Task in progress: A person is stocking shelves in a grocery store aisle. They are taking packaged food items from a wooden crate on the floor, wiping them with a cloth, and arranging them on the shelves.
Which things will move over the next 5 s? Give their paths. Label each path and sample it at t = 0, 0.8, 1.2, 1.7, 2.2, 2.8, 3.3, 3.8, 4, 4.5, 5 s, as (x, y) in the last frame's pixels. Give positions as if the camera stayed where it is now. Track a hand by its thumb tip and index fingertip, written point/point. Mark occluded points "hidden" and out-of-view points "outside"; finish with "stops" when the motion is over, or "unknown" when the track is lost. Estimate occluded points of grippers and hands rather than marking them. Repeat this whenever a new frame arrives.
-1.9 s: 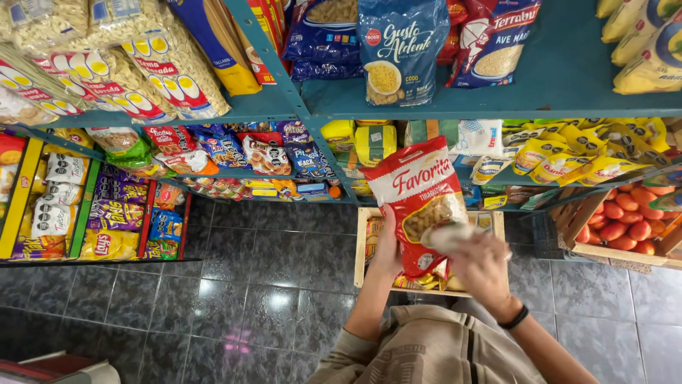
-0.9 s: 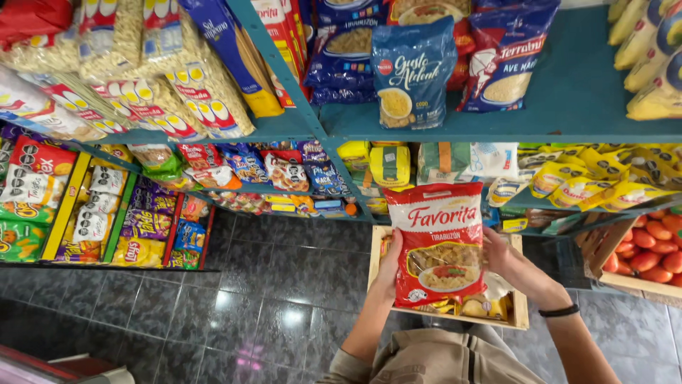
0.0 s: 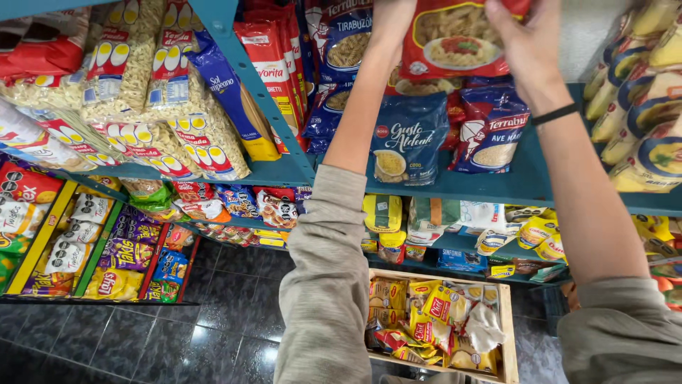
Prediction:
red Favorita pasta bag: (460, 23) (431, 34) (429, 37) (490, 8) (588, 15) (551, 19) outside (440, 1) (438, 1) (433, 9) (433, 9)
red Favorita pasta bag: hidden hidden hidden (407, 35) (430, 21) (428, 53) (433, 57) stops
left hand: outside outside (396, 17)/(386, 10) (417, 2)/outside outside (423, 19)/(404, 22) outside outside (434, 9)/outside (453, 77)/(460, 35) (414, 100)/(406, 65)
right hand: (488, 3)/outside outside (432, 46)/(466, 17) (500, 2)/outside (599, 28)/(652, 9) (574, 19)/(620, 4) outside (475, 13)/outside (482, 5)/outside (510, 60)/(506, 26) (482, 131)/(492, 100)

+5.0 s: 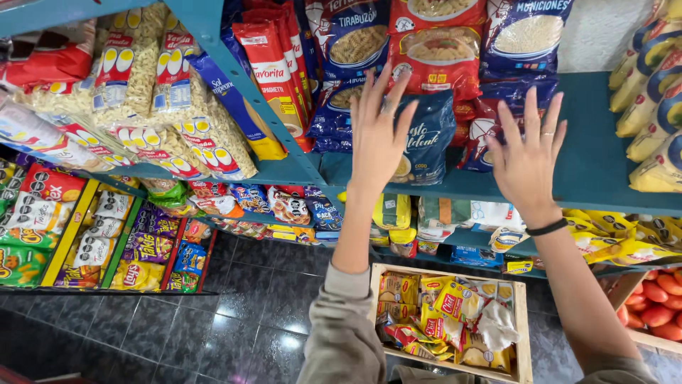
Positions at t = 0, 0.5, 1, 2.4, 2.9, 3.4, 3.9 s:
white cleaning cloth: (497, 325) (497, 325) (497, 325) (473, 342) (464, 335) (478, 346) (424, 313)
yellow polenta bag: hidden hidden hidden (432, 297) (433, 289) (414, 287) (409, 291)
yellow and red Chef packet: (457, 301) (457, 301) (457, 301) (471, 315) (461, 314) stops
left hand: (416, 106)/(407, 72) (410, 191)/(401, 168) (404, 349)/(405, 344) (461, 326)/(456, 320) (439, 293)/(425, 289) (424, 296)/(411, 295) (412, 304)/(416, 299)
right hand: (489, 135)/(501, 103) (517, 192)/(530, 159) outside (487, 355)/(490, 346) (472, 346)/(470, 322) (489, 354)/(482, 338) (427, 331)/(422, 311)

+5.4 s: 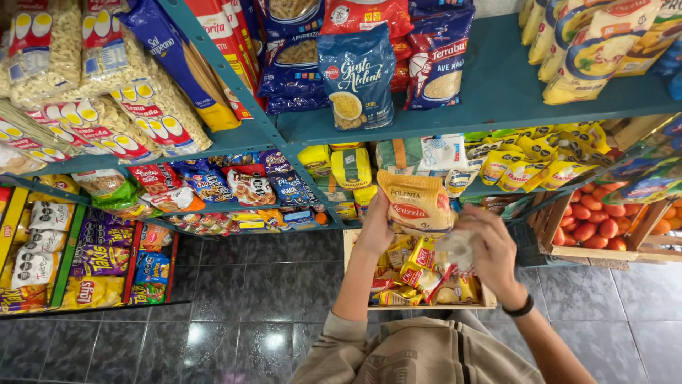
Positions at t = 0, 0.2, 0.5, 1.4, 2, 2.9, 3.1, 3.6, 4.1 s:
white cleaning cloth: (456, 247) (487, 205) (443, 213) (448, 172) (435, 272) (459, 277) stops
yellow polenta bag: (417, 203) (407, 203) (419, 205) (434, 206) (429, 208) (426, 214) (443, 208) (452, 210) (447, 200)
left hand: (380, 187)/(397, 181) (367, 171)/(416, 143) (394, 169)/(430, 141) (426, 195)/(445, 209) (393, 182)/(412, 177) (416, 216)/(417, 200) (432, 201)/(431, 202) (445, 185)/(442, 190) (438, 199)/(446, 193)
right hand: (479, 231)/(458, 224) (508, 185)/(505, 177) (445, 198)/(431, 185) (463, 189)/(453, 172) (441, 270)/(435, 261) (444, 207)/(439, 203) (459, 200)/(454, 198) (481, 192)/(474, 197) (469, 184)/(461, 183)

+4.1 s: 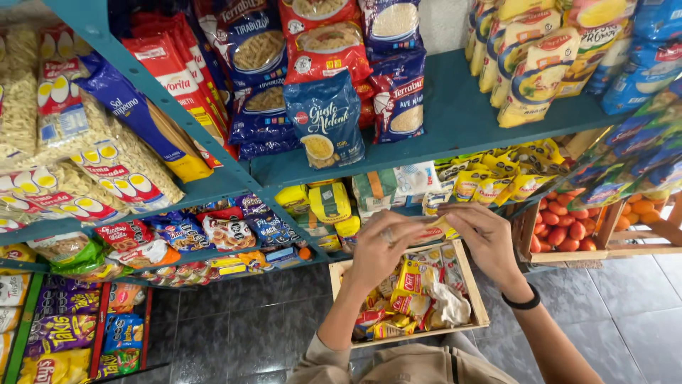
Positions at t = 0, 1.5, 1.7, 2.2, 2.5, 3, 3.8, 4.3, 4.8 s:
yellow polenta bag: (428, 231) (489, 76) (494, 78) (504, 19) outside outside (543, 6) hidden hidden
left hand: (421, 231)/(427, 225) (516, 80)/(520, 38) (505, 85)/(497, 46) outside outside outside (497, 125)/(510, 107) (364, 319)/(368, 320) (360, 301)/(363, 301)
right hand: (448, 214)/(440, 214) (494, 36)/(491, 34) (520, 47)/(514, 35) (542, 97)/(588, 53) (532, 99)/(575, 63) (533, 96)/(575, 61) (536, 159)/(560, 133) (432, 337)/(435, 323) (434, 323)/(437, 310)

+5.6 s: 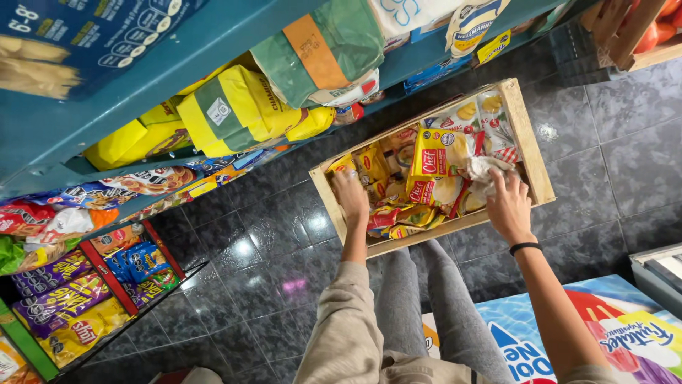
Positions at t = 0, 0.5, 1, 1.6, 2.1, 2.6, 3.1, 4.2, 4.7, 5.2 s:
white cleaning cloth: (486, 174) (485, 176) (488, 190) (420, 201) (419, 206) (456, 270) outside outside outside outside
yellow polenta bag: (401, 141) (400, 143) (394, 153) (392, 212) (466, 285) (352, 361) outside outside outside outside
left hand: (357, 187)/(348, 167) (414, 146)/(394, 149) (385, 159)/(388, 164) (393, 230)/(392, 234) (430, 321)/(430, 309) (340, 330)/(351, 261) (362, 374)/(437, 364) outside/(558, 359) outside outside
right hand: (490, 199)/(493, 170) (490, 201)/(494, 171) (497, 207)/(507, 188) (426, 226)/(425, 193) (446, 207)/(430, 202) (445, 296)/(482, 242) outside outside outside outside

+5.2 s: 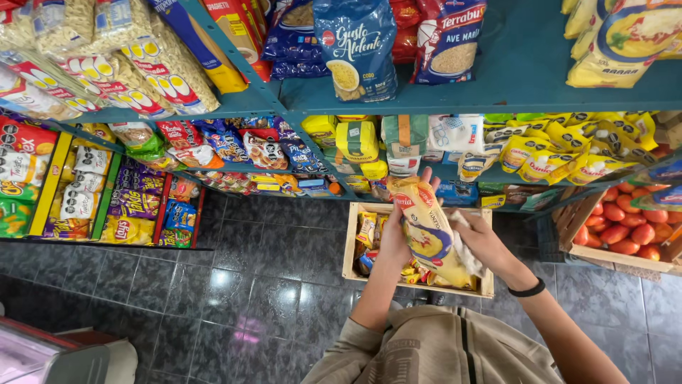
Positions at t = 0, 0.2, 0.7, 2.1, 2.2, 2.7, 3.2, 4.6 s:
white cleaning cloth: (467, 243) (473, 276) (451, 265) stops
yellow polenta bag: (428, 229) (409, 219) (413, 236) (518, 79) (540, 35) (522, 34) (523, 40) outside
left hand: (400, 193)/(417, 171) (383, 201)/(400, 202) (388, 224)/(393, 227) (520, 39)/(514, 41) outside outside (534, 52)/(530, 10) outside
right hand: (442, 216)/(435, 209) (455, 260)/(454, 259) (432, 220)/(427, 199) (569, 8)/(584, 8) outside outside (580, 16)/outside outside

